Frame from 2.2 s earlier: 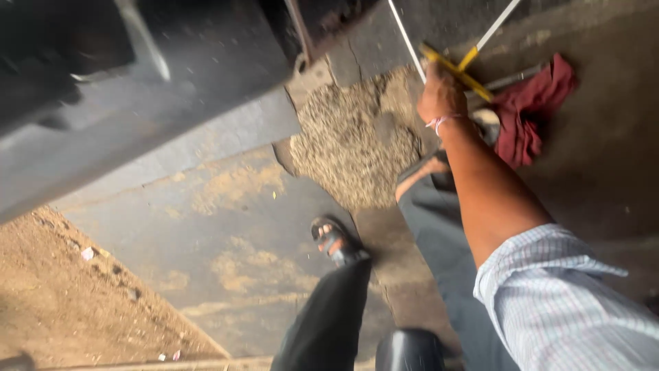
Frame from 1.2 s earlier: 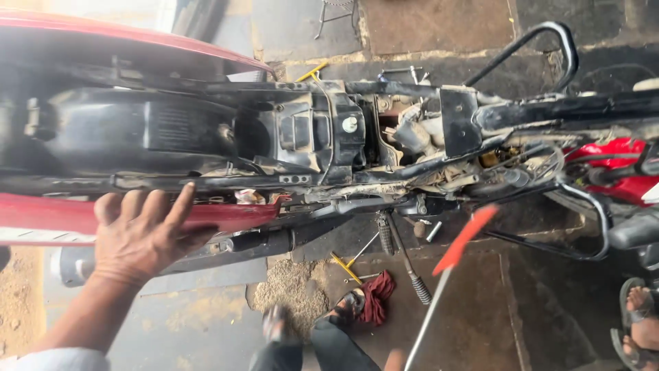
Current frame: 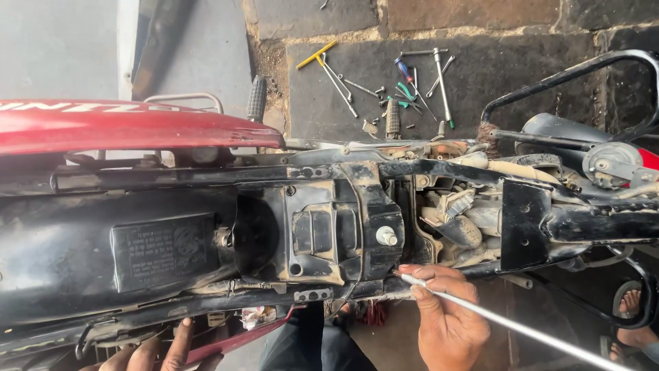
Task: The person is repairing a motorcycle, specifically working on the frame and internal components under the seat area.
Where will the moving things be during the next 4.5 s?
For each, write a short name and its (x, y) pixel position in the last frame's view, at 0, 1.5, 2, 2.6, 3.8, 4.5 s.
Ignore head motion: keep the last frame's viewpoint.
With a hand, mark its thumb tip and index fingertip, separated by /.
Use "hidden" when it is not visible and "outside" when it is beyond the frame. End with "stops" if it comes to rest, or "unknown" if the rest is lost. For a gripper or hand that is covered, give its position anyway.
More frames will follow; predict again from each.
red T-handle socket wrench: (535, 334) (556, 321) (508, 331) (517, 365) (497, 318) (498, 300)
left hand: (208, 348)/(183, 316) outside/(190, 336) (442, 348)/(449, 321) (445, 331)/(447, 310) (412, 296)/(423, 287) (399, 273)/(396, 272)
right hand: (414, 284)/(427, 280) (383, 282)/(396, 277) (463, 318)/(465, 299) outside outside/(494, 351) outside

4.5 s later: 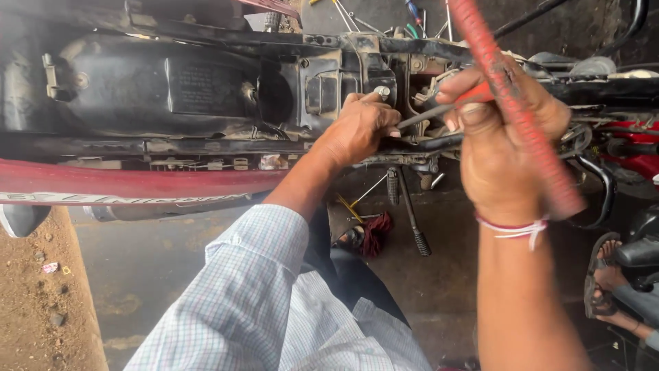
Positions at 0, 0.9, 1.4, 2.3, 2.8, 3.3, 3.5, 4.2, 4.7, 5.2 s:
red T-handle socket wrench: (474, 97) (489, 89) (535, 127) (536, 102) (525, 126) (511, 121) (504, 133) (502, 131) (532, 108) (508, 131)
left hand: (396, 133)/(393, 132) (391, 136)/(393, 130) (370, 146)/(392, 111) (358, 177)/(372, 155) (368, 184)/(384, 144) (370, 175)/(389, 131) (369, 178)/(389, 141) (369, 180)/(388, 140) (361, 174)/(371, 135) (371, 132)/(365, 97)
right hand: (456, 102)/(461, 91) (465, 95)/(479, 77) (453, 111)/(453, 114) (430, 115)/(456, 99) (451, 128)/(488, 116) (427, 127)/(458, 110) (420, 132)/(431, 113) (411, 136)/(434, 117) (410, 130)/(429, 110) (398, 127)/(409, 116)

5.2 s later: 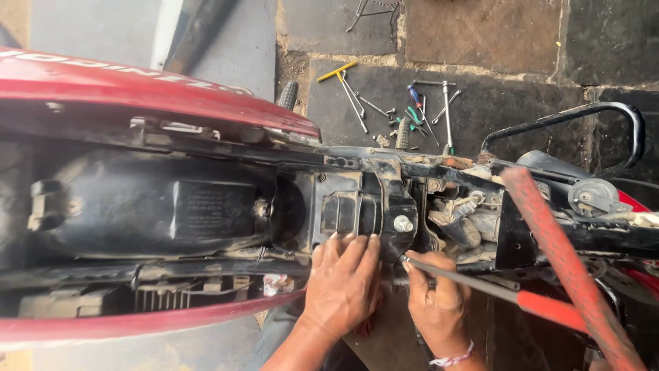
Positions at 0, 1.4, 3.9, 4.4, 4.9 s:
red T-handle socket wrench: (525, 300) (476, 293) hidden (492, 329) (484, 306)
left hand: (378, 270)/(374, 235) (473, 276)/(424, 272) (455, 278)/(456, 246) (478, 309)/(480, 293) (457, 282)/(461, 274)
right hand: (405, 262)/(418, 256) outside unknown

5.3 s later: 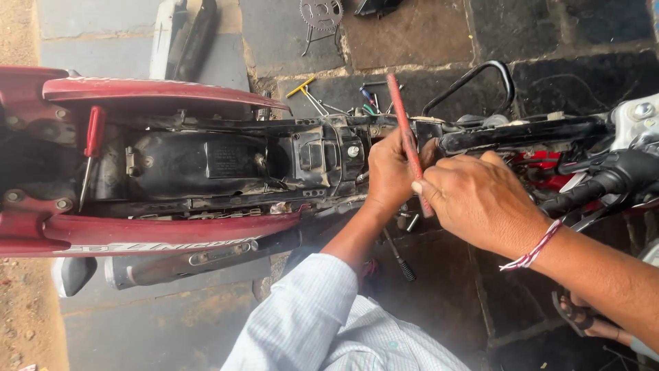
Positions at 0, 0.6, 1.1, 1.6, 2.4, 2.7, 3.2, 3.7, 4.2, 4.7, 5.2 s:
red T-handle socket wrench: (411, 153) (406, 138) (417, 138) (414, 146) (411, 157) (407, 162) (418, 154) (408, 149) (405, 148) (406, 151) (399, 140)
left hand: (436, 147)/(413, 152) (426, 148)/(420, 146) (424, 157)/(435, 142) (422, 166)/(424, 155) (410, 170)/(415, 160) (405, 172)/(406, 168) (406, 169)/(403, 165) (403, 166)/(409, 156) (413, 161)/(423, 151) (406, 160)/(413, 153) (402, 155)/(405, 151)
right hand: (420, 193)/(439, 208) (443, 170)/(451, 153) (425, 198)/(435, 175) (401, 190)/(401, 179) (395, 207)/(404, 186) (436, 189)/(449, 185) (418, 218)/(420, 207) (415, 147)/(426, 142) (412, 153)/(433, 149) (412, 141)/(432, 140) (393, 149)/(419, 154)

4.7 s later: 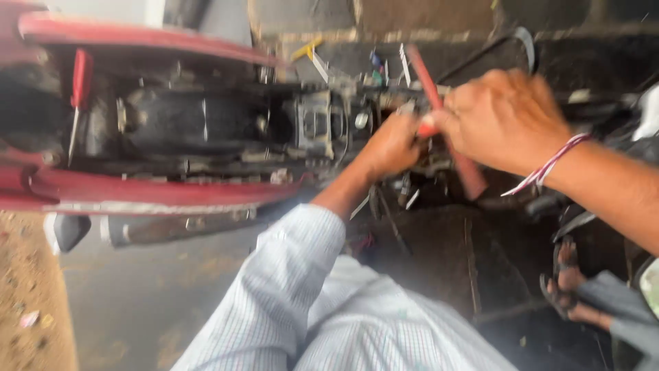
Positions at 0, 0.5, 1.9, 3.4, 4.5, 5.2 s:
red T-handle socket wrench: (427, 129) (421, 116) (425, 124) (412, 121) (422, 123) (414, 120)
left hand: (424, 139)/(433, 132) (420, 133)/(424, 129) (415, 145)/(426, 139) (419, 143)/(418, 136) (435, 133)/(431, 124) (436, 125)/(430, 120)
right hand: (438, 117)/(458, 118) (417, 124)/(443, 132) (429, 124)/(449, 124) (416, 114)/(433, 124) (418, 128)/(437, 130) (431, 131)/(447, 120)

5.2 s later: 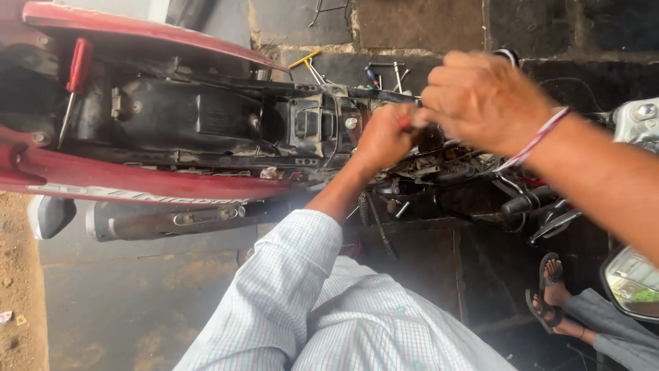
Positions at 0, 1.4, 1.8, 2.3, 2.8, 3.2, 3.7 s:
left hand: (425, 129)/(420, 125) (409, 140)/(415, 131) (418, 133)/(407, 134) (408, 141)/(407, 135) (399, 144)/(402, 140) (402, 144)/(406, 140) (395, 150)/(395, 147)
right hand: (420, 129)/(435, 120) (414, 119)/(431, 119) (417, 128)/(441, 125) (413, 123)/(435, 125) stops

